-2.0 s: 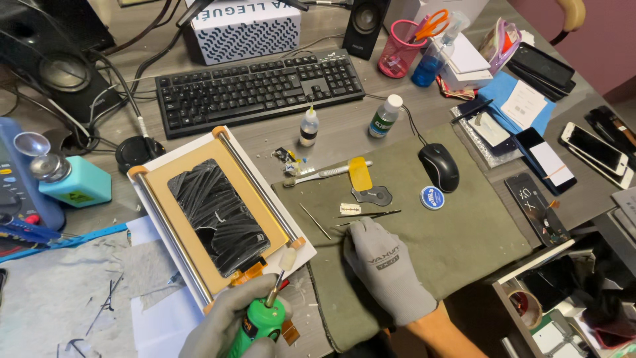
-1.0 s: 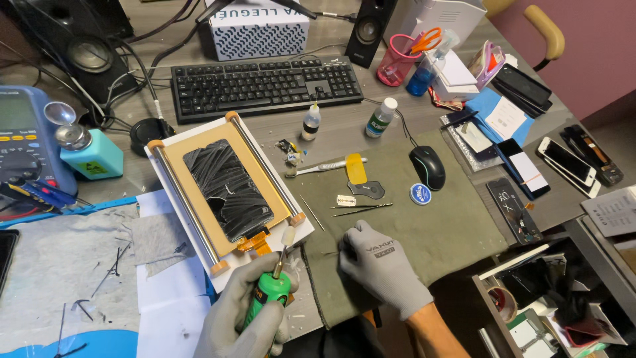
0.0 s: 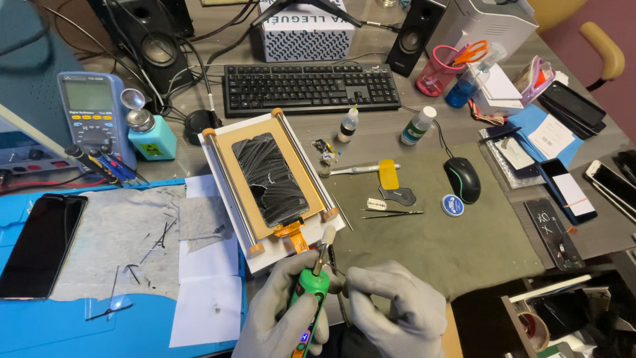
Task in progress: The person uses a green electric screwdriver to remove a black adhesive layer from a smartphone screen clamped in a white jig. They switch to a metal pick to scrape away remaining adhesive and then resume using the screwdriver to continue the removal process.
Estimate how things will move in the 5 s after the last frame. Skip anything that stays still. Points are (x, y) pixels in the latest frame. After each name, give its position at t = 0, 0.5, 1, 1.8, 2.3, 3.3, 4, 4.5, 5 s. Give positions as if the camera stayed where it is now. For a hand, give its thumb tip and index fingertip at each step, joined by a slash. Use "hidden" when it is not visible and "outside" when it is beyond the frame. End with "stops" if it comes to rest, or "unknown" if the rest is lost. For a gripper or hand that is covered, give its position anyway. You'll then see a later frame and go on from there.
green electric screwdriver: (310, 292) (307, 290) (305, 284) (310, 283) (329, 293) (328, 293) (326, 293) (329, 293) (334, 296)
small metal hex key: (342, 274) (332, 278) (335, 260) (338, 261) hidden hidden hidden hidden hidden
white-tipped polishing bit: (328, 236) (311, 247) (305, 279) (334, 252) (361, 256) (361, 249) (357, 247) (377, 207) (379, 209)
left hand: (315, 297)/(320, 258) (311, 294)/(320, 256) (317, 288)/(322, 245) (321, 284)/(325, 244) (339, 297)/(340, 252) (339, 298)/(338, 254) (340, 295)/(346, 266) (341, 294)/(352, 269) (342, 301)/(353, 272)
right hand: (363, 275)/(352, 291) (350, 279)/(344, 281) (354, 276)/(352, 274) (357, 273)/(362, 272) (354, 274)/(348, 243) (351, 257)/(363, 266) (375, 233)/(367, 221) (370, 214)/(377, 195) (344, 226)/(356, 225)

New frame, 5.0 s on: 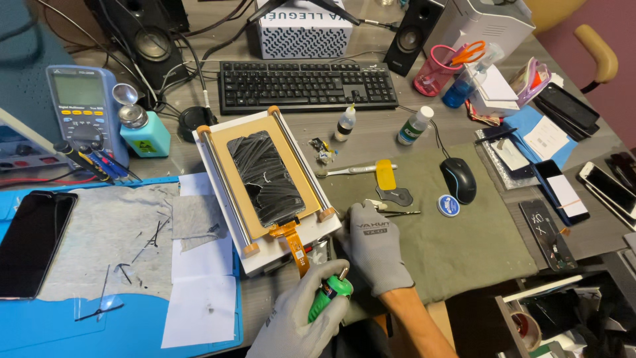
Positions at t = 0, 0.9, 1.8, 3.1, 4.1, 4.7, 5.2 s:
green electric screwdriver: (330, 294) (324, 296) (323, 324) (322, 323) (303, 309) (299, 308) (299, 302)
thin metal rod bit: (339, 216) (342, 221) (365, 275) (360, 259) (325, 239) (317, 237) (316, 237)
left hand: (338, 300)/(349, 270) (337, 296)/(346, 269) (335, 329)/(343, 285) (318, 318)/(338, 290) (302, 295)/(320, 268) (298, 288)/(314, 265) (308, 277)/(316, 260)
right hand: (340, 223)/(352, 223) (355, 215)/(363, 221) (363, 279)/(355, 282) (337, 261)/(342, 276) (383, 239)/(390, 241) (387, 246)/(390, 250) (387, 242)/(393, 244)

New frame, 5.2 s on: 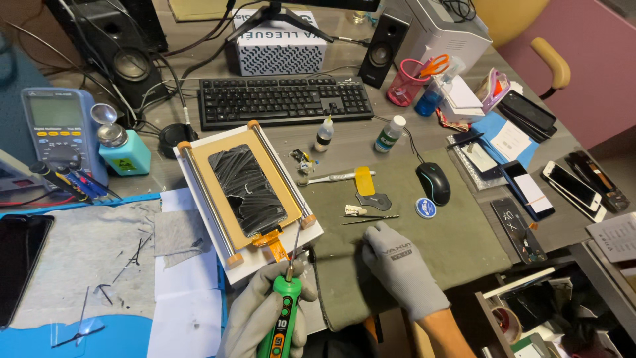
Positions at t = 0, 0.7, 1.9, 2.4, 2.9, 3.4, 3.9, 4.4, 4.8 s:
green electric screwdriver: (284, 308) (286, 307) (287, 320) (286, 320) (286, 319) (286, 325) stops
small metal hex key: (358, 241) hidden (311, 289) (311, 288) (310, 284) (313, 290) (310, 293) (316, 293) (317, 297)
thin metal rod bit: (296, 242) (298, 241) (305, 242) (306, 240) (307, 240) (309, 245) stops
left hand: (292, 282)/(299, 266) (283, 299)/(299, 270) (284, 308)/(302, 277) (284, 311)/(302, 280) (287, 301)/(307, 278) (288, 311)/(307, 284) stops
right hand: (369, 246)/(374, 248) (321, 199)/(322, 198) (329, 289)/(319, 282) (328, 287)/(322, 283) (343, 292)/(323, 282) (332, 306)/(330, 302) (339, 320)/(327, 303) (335, 305)/(329, 305) (338, 301)/(340, 298)

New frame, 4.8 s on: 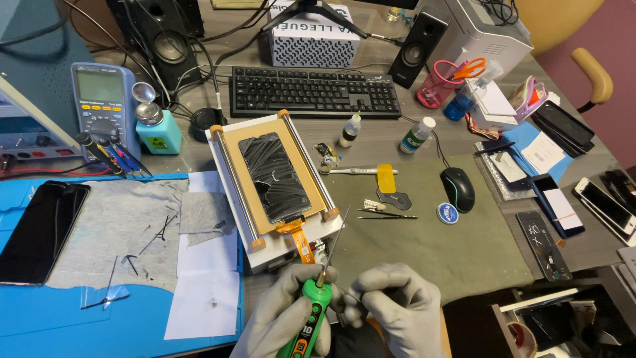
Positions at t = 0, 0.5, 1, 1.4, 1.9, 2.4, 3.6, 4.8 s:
green electric screwdriver: (312, 312) (309, 309) (310, 310) (316, 313) (312, 307) (315, 310) (311, 306) (336, 284)
small metal hex key: (342, 289) (343, 283) (336, 285) (344, 289) (339, 281) (340, 288) (351, 276) (377, 242)
thin metal rod bit: (339, 235) (334, 230) (334, 231) (342, 237) (331, 248) (337, 254) (328, 251) (308, 248)
left hand: (313, 300)/(328, 275) (310, 293)/(329, 271) (310, 296)/(327, 273) (316, 303)/(330, 275) (316, 302)/(328, 273) (318, 309)/(332, 278) (316, 301)/(328, 272) (326, 288)/(329, 251)
right hand: (362, 295)/(365, 293) (354, 296)/(360, 282) (351, 310)/(347, 293) (362, 296)/(361, 295) (353, 289)/(352, 282) (365, 296)/(356, 288) (367, 290)/(368, 279) (343, 305)/(326, 270)

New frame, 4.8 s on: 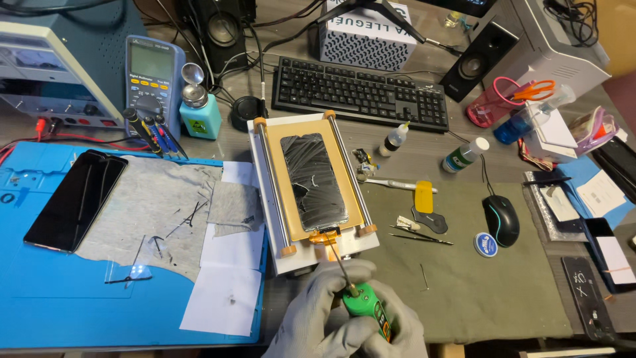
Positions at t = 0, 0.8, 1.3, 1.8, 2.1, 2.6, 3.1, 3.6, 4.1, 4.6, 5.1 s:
green electric screwdriver: (366, 309) (408, 287) (389, 245) (403, 214) (401, 209) (399, 198) (397, 194) (399, 194) (400, 193) (393, 195) (398, 190)
thin metal rod bit: (340, 264) (395, 230) (341, 212) (354, 208) (358, 202) (356, 190) (355, 186) (357, 185) (357, 183) (351, 185) (357, 178)
left hand: (360, 316)/(368, 277) (283, 244)/(284, 219) (288, 234)/(290, 203) (290, 229)/(280, 217) (290, 234)/(291, 210) (283, 231)/(294, 213) stops
right hand: (368, 330)/(353, 288) (404, 293)/(400, 262) (386, 253)/(382, 208) (400, 220)/(387, 193) (402, 216)/(387, 188) (399, 203)/(387, 175) (397, 201)/(385, 172) stops

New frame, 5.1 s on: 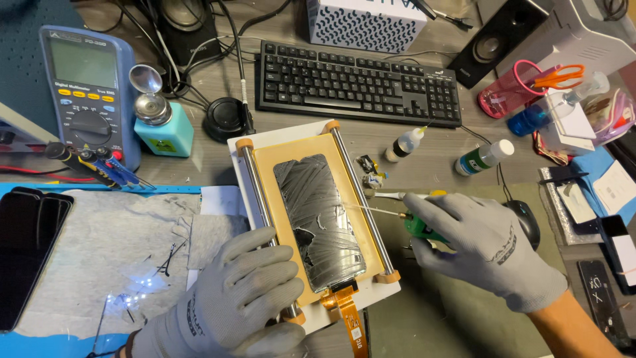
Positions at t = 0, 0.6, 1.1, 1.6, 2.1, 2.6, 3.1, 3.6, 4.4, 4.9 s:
green electric screwdriver: (422, 227) (420, 234) (425, 232) (426, 233) (422, 218) (419, 217) (411, 230) (415, 234) (409, 243) (409, 238)
thin metal rod bit: (371, 209) (368, 218) (372, 214) (374, 214) (368, 195) (366, 193) (358, 213) (361, 218) (351, 226) (355, 215)
right hand: (418, 235)/(408, 199) (420, 238)/(408, 204) (421, 237)/(411, 204) (422, 238)/(412, 205) (417, 224)/(408, 191) (414, 222)/(403, 191) (411, 236)/(399, 205) (412, 240)/(402, 205) (404, 243)/(394, 212) (403, 242)/(394, 209)

